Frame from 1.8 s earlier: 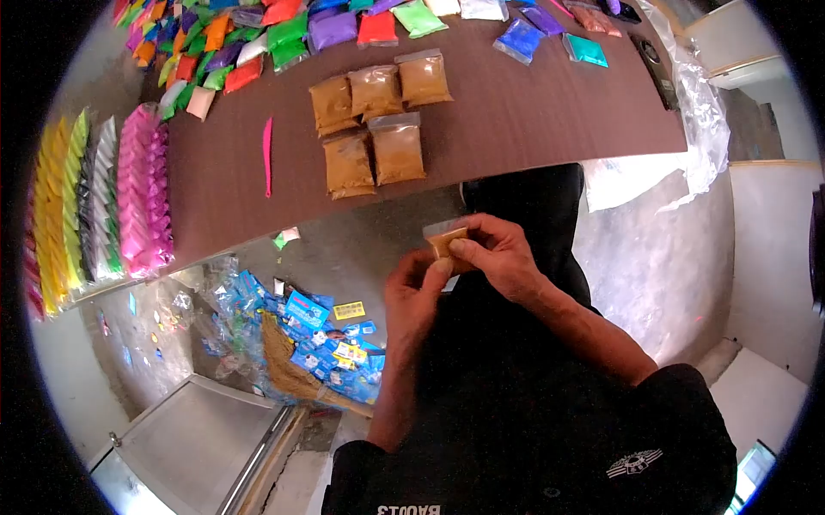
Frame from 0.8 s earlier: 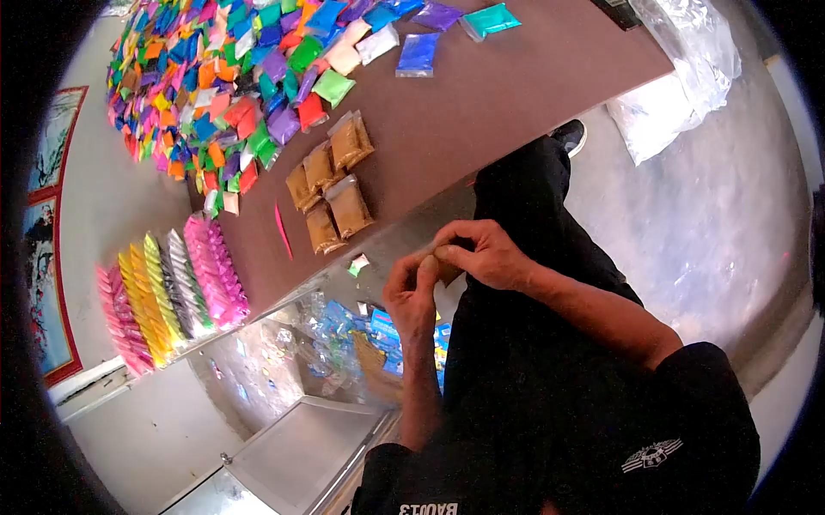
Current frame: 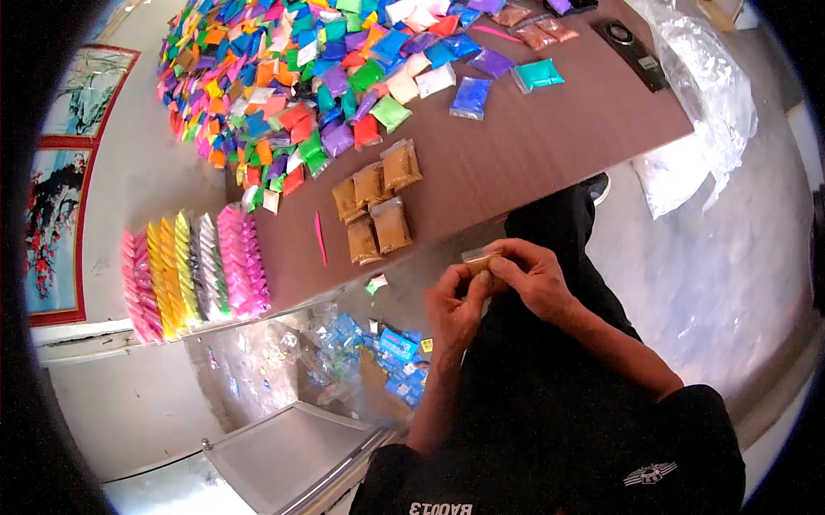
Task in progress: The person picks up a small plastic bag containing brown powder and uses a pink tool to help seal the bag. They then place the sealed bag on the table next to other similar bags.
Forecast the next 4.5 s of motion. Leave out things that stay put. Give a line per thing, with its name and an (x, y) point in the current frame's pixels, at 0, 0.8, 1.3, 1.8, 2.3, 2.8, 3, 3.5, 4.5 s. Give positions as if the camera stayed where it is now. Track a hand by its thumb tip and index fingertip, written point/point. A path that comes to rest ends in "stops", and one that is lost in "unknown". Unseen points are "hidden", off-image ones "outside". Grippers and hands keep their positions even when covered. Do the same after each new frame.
small clear bag of brown powder: (481, 265) (465, 263) (466, 267) (479, 283) (511, 179) (514, 138) (512, 139) (517, 141) (525, 142)
pink plastic sculpting tool: (320, 237) (320, 237) (320, 237) (320, 237) (320, 237) (316, 231) (315, 231) (342, 177) (499, 142)
left hand: (485, 274)/(483, 269) (466, 277)/(465, 270) (464, 275)/(466, 279) (465, 275)/(468, 274) (343, 256)/(342, 254) (314, 238)/(308, 240) (313, 236)/(308, 238) (339, 187)/(339, 178) (498, 140)/(487, 149)
right hand: (495, 261)/(487, 254) (473, 261)/(469, 254) (474, 265)/(470, 262) (477, 269)/(472, 267) (520, 175)/(524, 143) (524, 147)/(518, 126) (522, 169)/(513, 145) (531, 176)/(523, 142) (539, 167)/(537, 154)

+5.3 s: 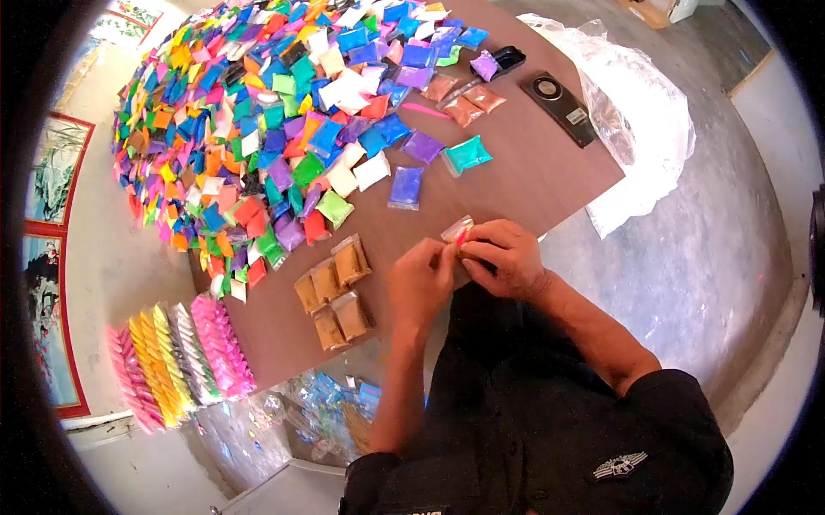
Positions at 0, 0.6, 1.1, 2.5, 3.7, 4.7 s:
pink plastic sculpting tool: (458, 243) (457, 249) (451, 249) (448, 253) (437, 248) (457, 256)
left hand: (451, 245)/(443, 254) (450, 252)/(444, 261) (444, 254)/(439, 263) (443, 260)/(438, 267) (435, 252)/(428, 261) (452, 262)/(447, 266)
right hand: (472, 259)/(469, 250) (467, 256)/(468, 246) (471, 252)/(469, 244) (466, 244)/(464, 235) (467, 238)/(464, 234) (477, 263)/(473, 254)

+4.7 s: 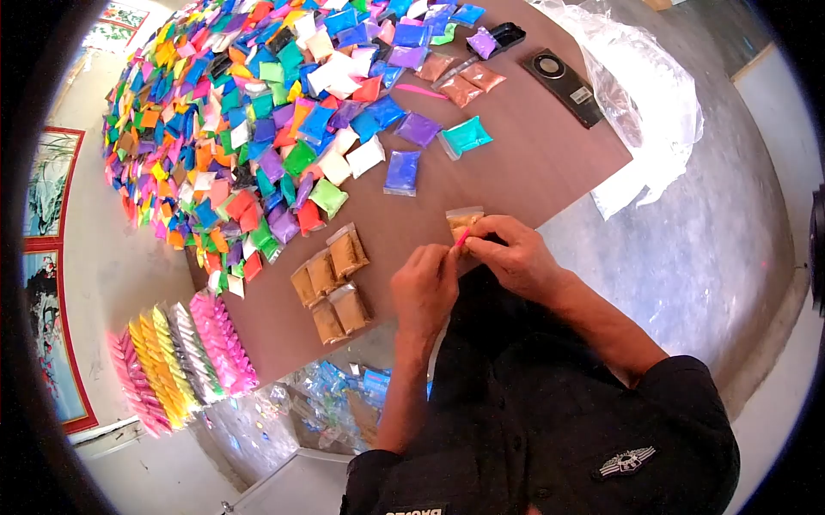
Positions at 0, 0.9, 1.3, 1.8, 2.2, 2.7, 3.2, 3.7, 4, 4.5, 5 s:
pink plastic sculpting tool: (458, 245) (464, 229) (463, 216) (452, 203) (437, 218) (434, 226) (452, 221) (464, 221) (452, 210) (437, 220) (443, 228)
left hand: (452, 251)/(447, 256) (459, 228)/(447, 233) (459, 217)/(445, 225) (452, 203)/(438, 208) (435, 224)/(428, 225) (432, 230)/(426, 232) (449, 221)/(443, 224) (459, 219)/(451, 225) (449, 214)/(440, 216) (433, 222)/(428, 226) (440, 229)/(433, 234)

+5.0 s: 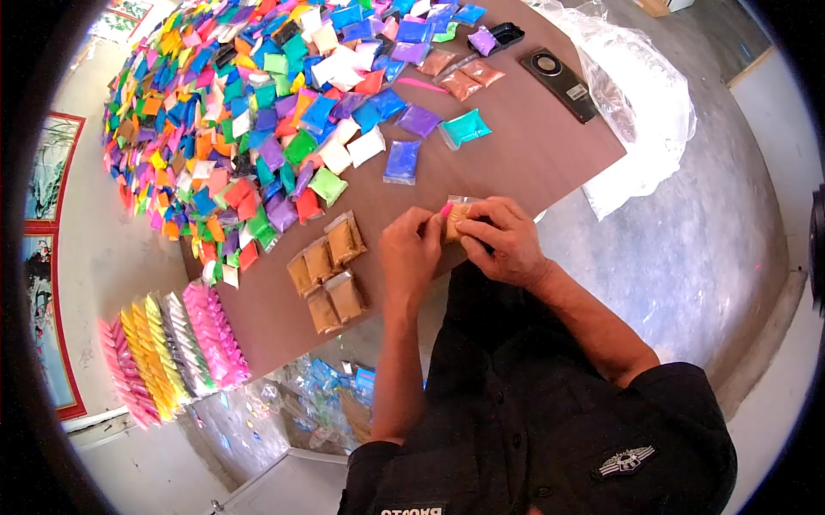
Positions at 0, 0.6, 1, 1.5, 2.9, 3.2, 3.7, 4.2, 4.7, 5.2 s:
pink plastic sculpting tool: (442, 215) (421, 222) (442, 235) (445, 244) (418, 227) (441, 224) (444, 215) (444, 218) (446, 223) (422, 219)
left hand: (438, 216)/(431, 221) (420, 226)/(413, 230) (442, 241)/(436, 246) (444, 252)/(440, 256) (418, 232)/(414, 240) (442, 228)/(435, 235) (445, 218)/(437, 229) (443, 222)/(435, 231) (441, 226)/(432, 235) (421, 223)/(415, 232)
right hand: (469, 238)/(466, 225) (464, 230)/(466, 220) (464, 226)/(465, 218) (463, 225)/(464, 218) (456, 223)/(463, 212) (460, 222)/(464, 211) (460, 222)/(464, 212) (468, 218)/(468, 209) (462, 229)/(463, 219) (473, 223)/(466, 217)

